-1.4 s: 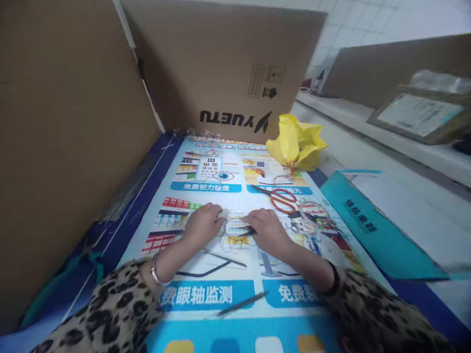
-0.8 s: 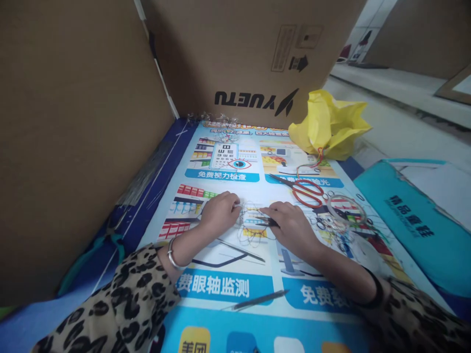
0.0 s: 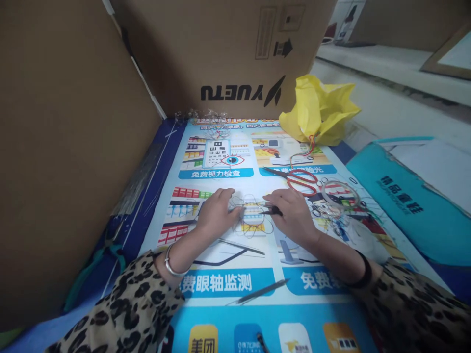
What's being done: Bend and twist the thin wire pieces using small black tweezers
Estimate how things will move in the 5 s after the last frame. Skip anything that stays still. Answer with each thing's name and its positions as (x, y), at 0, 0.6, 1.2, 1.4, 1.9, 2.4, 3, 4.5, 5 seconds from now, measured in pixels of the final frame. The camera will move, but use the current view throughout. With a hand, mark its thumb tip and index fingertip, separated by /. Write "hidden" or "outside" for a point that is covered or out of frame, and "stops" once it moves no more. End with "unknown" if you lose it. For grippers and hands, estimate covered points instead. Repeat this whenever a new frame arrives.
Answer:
small black pliers with yellow handles: (272, 211) (268, 215) (285, 206) (285, 209) (282, 216) (275, 214) (278, 202) outside (466, 161)
left hand: (238, 207)/(234, 192) (239, 208)/(239, 196) (252, 211)/(253, 208) (251, 210)/(255, 211) (250, 211)/(250, 205) (245, 209)/(246, 202) (232, 200)/(234, 192) unknown
right hand: (274, 208)/(264, 199) (270, 212)/(259, 207) (275, 204)/(269, 203) (274, 206)/(268, 203) (274, 209)/(266, 207) (271, 211)/(262, 207) (269, 203)/(268, 202) (425, 155)/(408, 159) (418, 163)/(405, 165)

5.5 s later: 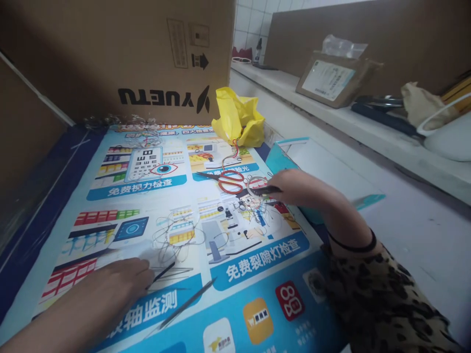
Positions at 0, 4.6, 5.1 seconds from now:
small black pliers with yellow handles: (269, 190) (282, 191) (292, 188)
right hand: (270, 192)/(276, 194) (277, 196)/(283, 198) (285, 195)/(283, 194)

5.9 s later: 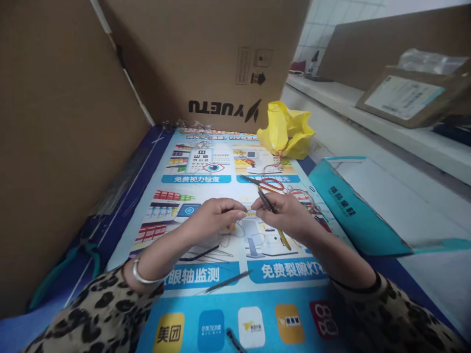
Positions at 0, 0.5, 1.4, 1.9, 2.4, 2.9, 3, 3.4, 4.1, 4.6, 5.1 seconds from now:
small black pliers with yellow handles: (271, 210) (248, 200) (259, 190) (266, 192) (265, 197) (264, 195) (261, 201) (238, 236) (239, 236) (240, 232) (240, 230)
thin wire piece: hidden hidden hidden hidden hidden hidden hidden (220, 233) (216, 231) (220, 224) (219, 222)
left hand: (244, 213)/(248, 216) (234, 202)/(228, 206) (206, 232)/(207, 239) (195, 245)/(194, 248) (197, 241)/(197, 248) (199, 244)/(193, 253) (200, 244)/(198, 252) (203, 245)/(201, 251) (195, 230)/(194, 236) (205, 230)/(205, 235) (205, 232)/(205, 236)
right hand: (258, 213)/(253, 209) (233, 200)/(236, 197) (257, 199)/(256, 199) (263, 200)/(263, 201) (264, 203)/(268, 204) (258, 200)/(262, 203) (253, 206)/(258, 208) (229, 247)/(238, 246) (234, 241)/(241, 242) (236, 236)/(241, 239) (235, 234)/(242, 236)

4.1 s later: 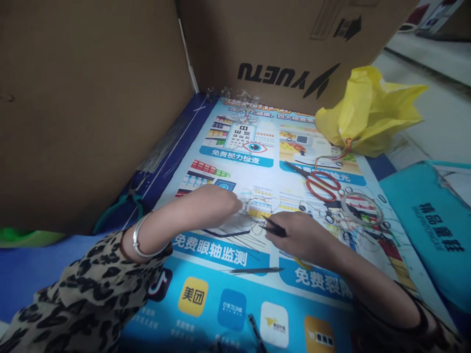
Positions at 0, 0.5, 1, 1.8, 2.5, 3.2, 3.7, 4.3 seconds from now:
small black pliers with yellow handles: (277, 229) (277, 225) (278, 222) (275, 224) (279, 217) (278, 212) (276, 206) (282, 205)
thin wire piece: (252, 216) (256, 209) (255, 207) (256, 209) (260, 206) stops
left hand: (230, 209)/(227, 214) (239, 211)/(238, 216) (239, 214)/(238, 218) (240, 212)/(241, 217) (242, 214)/(242, 216) (249, 213)/(249, 215) (248, 211)/(249, 212) (248, 202)/(253, 207)
right hand: (270, 233)/(277, 236) (272, 228)/(277, 232) (271, 225)/(279, 230) (270, 225)/(276, 228) (272, 218)/(278, 223) (274, 216)/(279, 219) (272, 214)/(274, 216) (270, 211)/(269, 207)

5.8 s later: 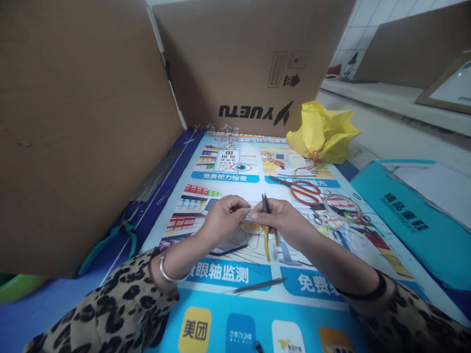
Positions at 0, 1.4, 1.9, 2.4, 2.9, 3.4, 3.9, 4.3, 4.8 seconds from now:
small black pliers with yellow handles: (268, 216) (271, 214) (271, 213) (271, 213) (270, 215) (292, 192) (293, 198) (299, 204) (277, 208)
thin wire piece: (251, 210) (253, 210) (254, 209) (255, 208) (253, 209) (256, 199) (257, 201) (255, 203) (243, 207)
left hand: (247, 210)/(249, 211) (252, 214)/(251, 214) (253, 212)/(251, 212) (253, 210)/(254, 211) (252, 209)/(251, 214) (244, 199)/(240, 206) (241, 196)/(244, 200) (234, 194)/(236, 200) (239, 197)/(238, 203)
right hand: (251, 216)/(255, 215) (256, 213)/(258, 211) (257, 211)/(259, 209) (257, 211)/(259, 210) (256, 212)/(257, 212) (279, 182)/(278, 185) (279, 191)/(276, 198) (280, 200)/(279, 208) (269, 213)/(271, 210)

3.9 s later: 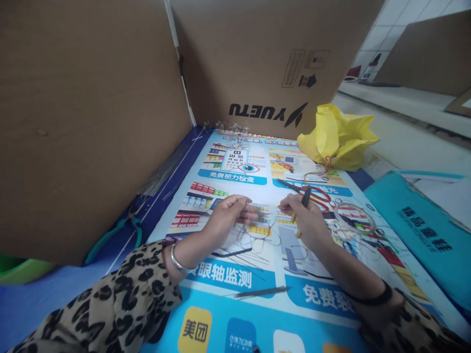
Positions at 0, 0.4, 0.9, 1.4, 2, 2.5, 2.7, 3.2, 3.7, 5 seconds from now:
small black pliers with yellow handles: (303, 204) (309, 211) (285, 213) (272, 224) (269, 226) (268, 227) (268, 227) (268, 228) (269, 229) (275, 232)
thin wire piece: (264, 205) (263, 206) (250, 210) (249, 216) (250, 220) (249, 222) (249, 222) (249, 223) (249, 218) (256, 219)
left hand: (249, 198)/(251, 202) (242, 196)/(243, 201) (247, 200)/(245, 205) (248, 203)/(244, 206) (249, 205)/(246, 211) (249, 206)/(246, 212) (250, 208)/(246, 212) (249, 207)/(247, 211) (250, 202)/(247, 207) (253, 208)/(259, 211)
right hand: (288, 196)/(285, 203) (289, 205)/(286, 213) (276, 217)/(279, 214) (272, 225)/(272, 218) (274, 224)/(273, 219) (275, 224)/(272, 219) (275, 224)/(271, 220) (276, 225)/(271, 220) (267, 232)/(272, 226) (270, 237)/(281, 247)

